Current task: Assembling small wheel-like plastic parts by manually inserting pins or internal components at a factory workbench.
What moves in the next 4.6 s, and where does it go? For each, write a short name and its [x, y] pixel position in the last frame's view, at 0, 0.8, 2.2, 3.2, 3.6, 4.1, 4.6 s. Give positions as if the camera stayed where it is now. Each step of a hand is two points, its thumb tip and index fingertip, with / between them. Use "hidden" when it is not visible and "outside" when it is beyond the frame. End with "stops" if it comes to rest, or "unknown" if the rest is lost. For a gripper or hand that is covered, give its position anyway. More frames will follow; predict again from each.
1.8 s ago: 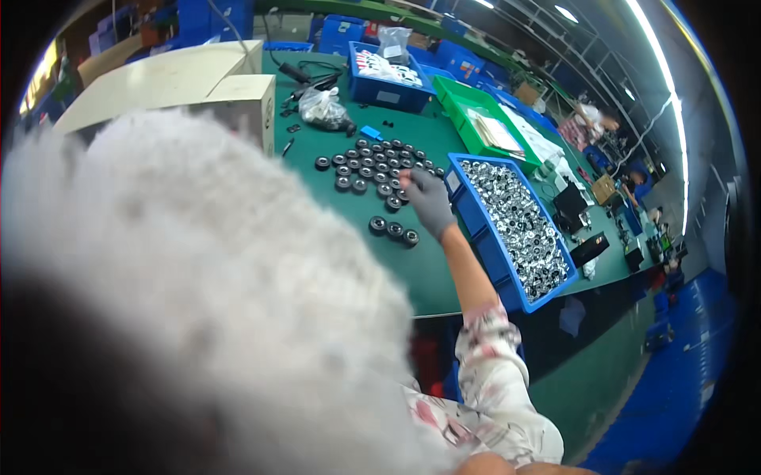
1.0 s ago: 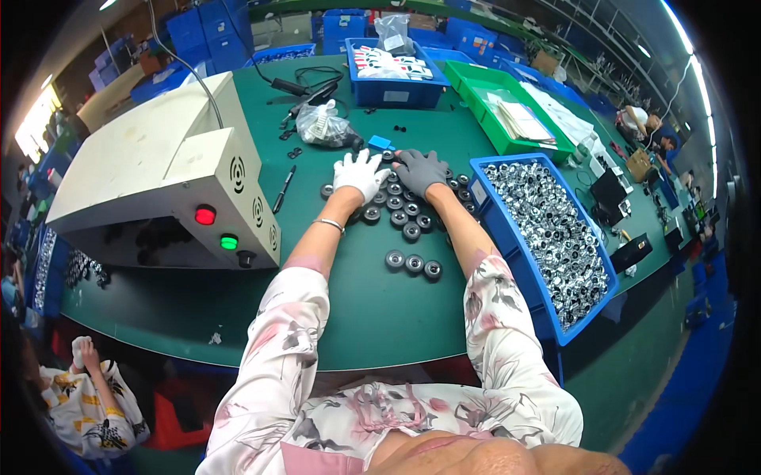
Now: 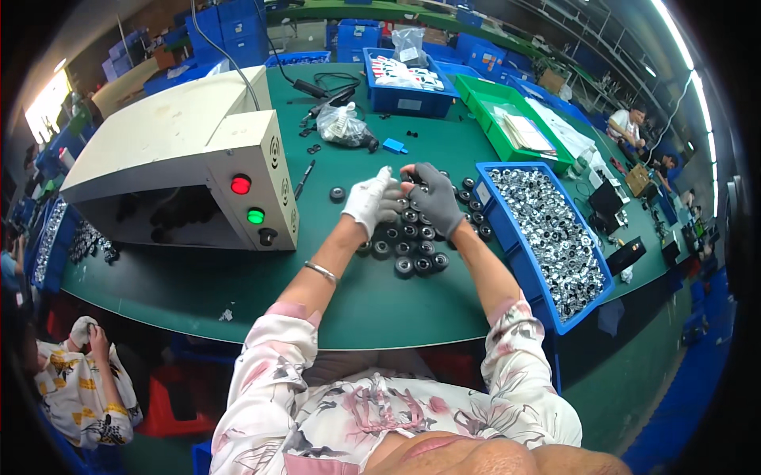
small black wheel with chrome hub: [407, 179] [422, 302] [440, 325] [443, 328] [432, 337] stops
left hand: [391, 176]/[396, 182] [405, 290]/[423, 294] [436, 329]/[439, 324] [429, 324]/[440, 332] [419, 330]/[439, 330] [422, 330]/[439, 337] [421, 330]/[440, 338]
right hand: [402, 188]/[402, 173] [412, 314]/[419, 290] [427, 337]/[432, 317] [432, 342]/[435, 313] [424, 351]/[426, 323] [420, 354]/[426, 328] [422, 354]/[429, 329]

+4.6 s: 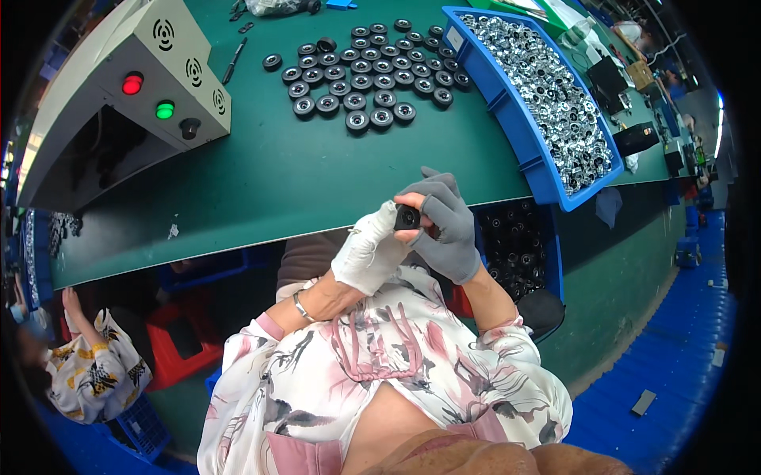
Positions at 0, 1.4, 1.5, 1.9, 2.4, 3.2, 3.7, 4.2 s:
small black wheel with chrome hub: [407, 217] [427, 220] [432, 220] [438, 219] [435, 214] [427, 214] [429, 216] [416, 224]
left hand: [388, 201]/[417, 212] [437, 234]/[430, 214] [444, 235]/[435, 215] [455, 234]/[437, 208] [425, 211]/[435, 216] [405, 200]/[424, 213] [405, 203]/[425, 218] [423, 229]/[417, 208]
right hand: [395, 233]/[400, 199] [406, 236]/[420, 206] [410, 235]/[426, 205] [417, 232]/[438, 202] [417, 237]/[430, 196] [423, 235]/[427, 197] [419, 232]/[424, 198] [429, 218]/[424, 203]

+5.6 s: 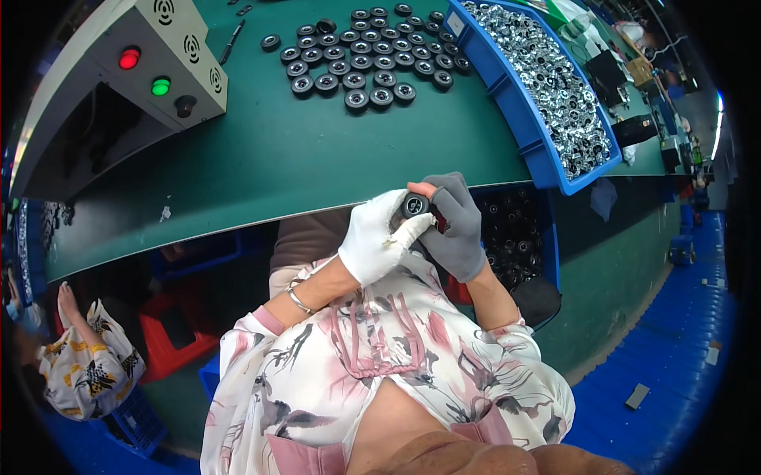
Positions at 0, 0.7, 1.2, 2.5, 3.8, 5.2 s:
small black wheel with chrome hub: [403, 9] [403, 9] [403, 9] [403, 9] [383, 136] [396, 166]
left hand: [427, 223]/[419, 198] [429, 223]/[423, 196] [435, 220]/[421, 193] [412, 211]/[418, 190] [360, 129]/[382, 126] [384, 158]/[402, 152]
right hand: [411, 225]/[415, 188] [407, 222]/[416, 191] [401, 221]/[421, 190] [517, 192]/[515, 178] [378, 153]/[375, 116] [391, 182]/[387, 150]

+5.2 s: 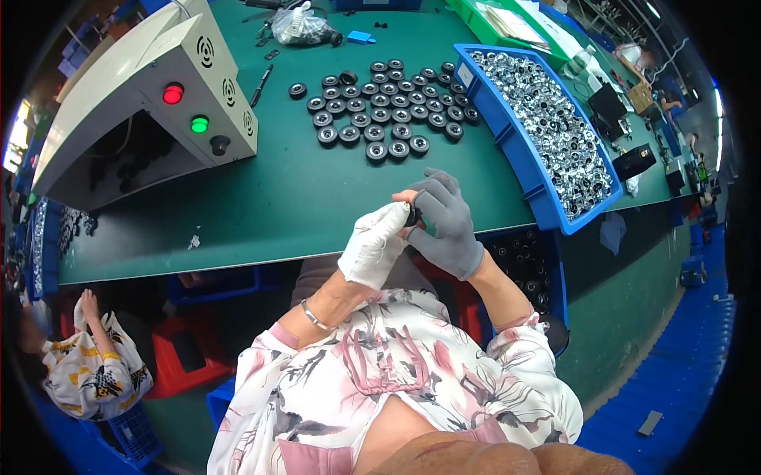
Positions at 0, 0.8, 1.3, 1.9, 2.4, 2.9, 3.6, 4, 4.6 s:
small black wheel with chrome hub: [411, 214] [418, 212] [420, 218] [455, 257] [530, 270] hidden hidden hidden hidden
small black wheel with chrome hub: [447, 68] [447, 68] [447, 68] [447, 68] [447, 68] [432, 90] [393, 148] [408, 186] [418, 200]
left hand: [400, 206]/[416, 201] [409, 211]/[414, 207] [412, 209]/[417, 204] [446, 250]/[450, 242] [463, 281]/[469, 270] [420, 250]/[429, 235] [370, 171]/[383, 165] [414, 194]/[412, 180] [436, 206]/[419, 193]
right hand: [407, 228]/[403, 199] [429, 206]/[421, 208] [427, 228]/[422, 211] [450, 264]/[445, 256] [526, 275]/[531, 266] [435, 63]/[435, 53] [403, 168]/[393, 137] [421, 205]/[409, 177] [420, 212]/[418, 186]

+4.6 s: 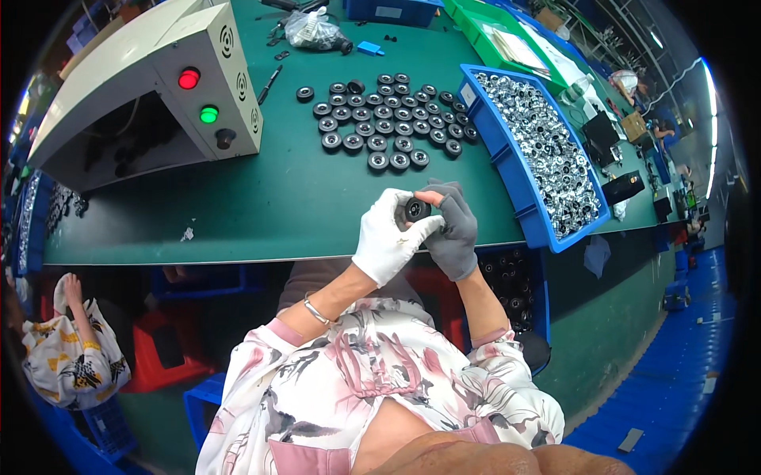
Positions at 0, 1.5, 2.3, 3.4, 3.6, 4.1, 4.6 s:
small black wheel with chrome hub: [417, 210] [420, 212] [422, 220] [427, 222] [424, 228] stops
left hand: [433, 218]/[418, 204] [416, 209]/[417, 209] [416, 212]/[417, 194] [424, 222]/[422, 200] [425, 223]/[425, 211] [412, 211]/[434, 229] [406, 213]/[427, 225]
right hand: [417, 222]/[418, 197] [428, 219]/[422, 209] [428, 231]/[426, 203] [429, 239]/[430, 206] [428, 243]/[433, 211] [417, 243]/[432, 217] [416, 243]/[435, 219]

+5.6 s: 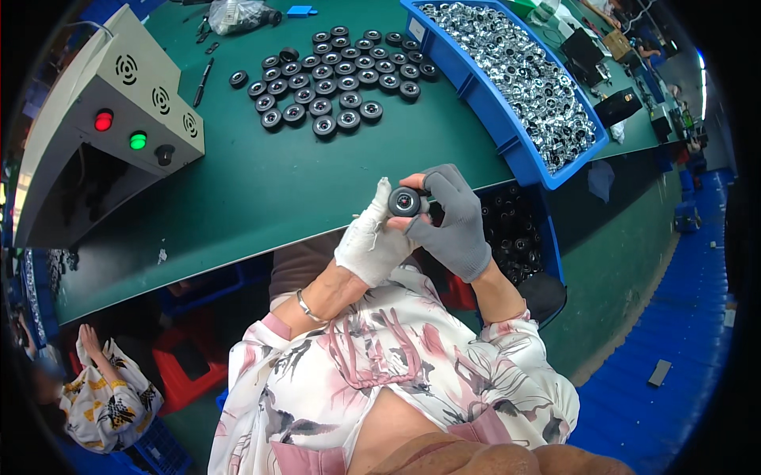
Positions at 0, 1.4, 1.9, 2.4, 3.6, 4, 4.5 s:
small black wheel with chrome hub: hidden hidden hidden [378, 80] [402, 232] hidden hidden
left hand: [377, 180]/[411, 195] [397, 214]/[409, 217] [360, 200]/[372, 198] [339, 181]/[328, 153] [414, 253]/[400, 220] [396, 244]/[401, 221] [353, 233]/[354, 219]
right hand: [395, 222]/[409, 187] [520, 239]/[535, 220] [396, 40]/[393, 38] [363, 87]/[368, 81] [426, 217]/[387, 231] [527, 234]/[527, 221] [388, 30]/[374, 21]

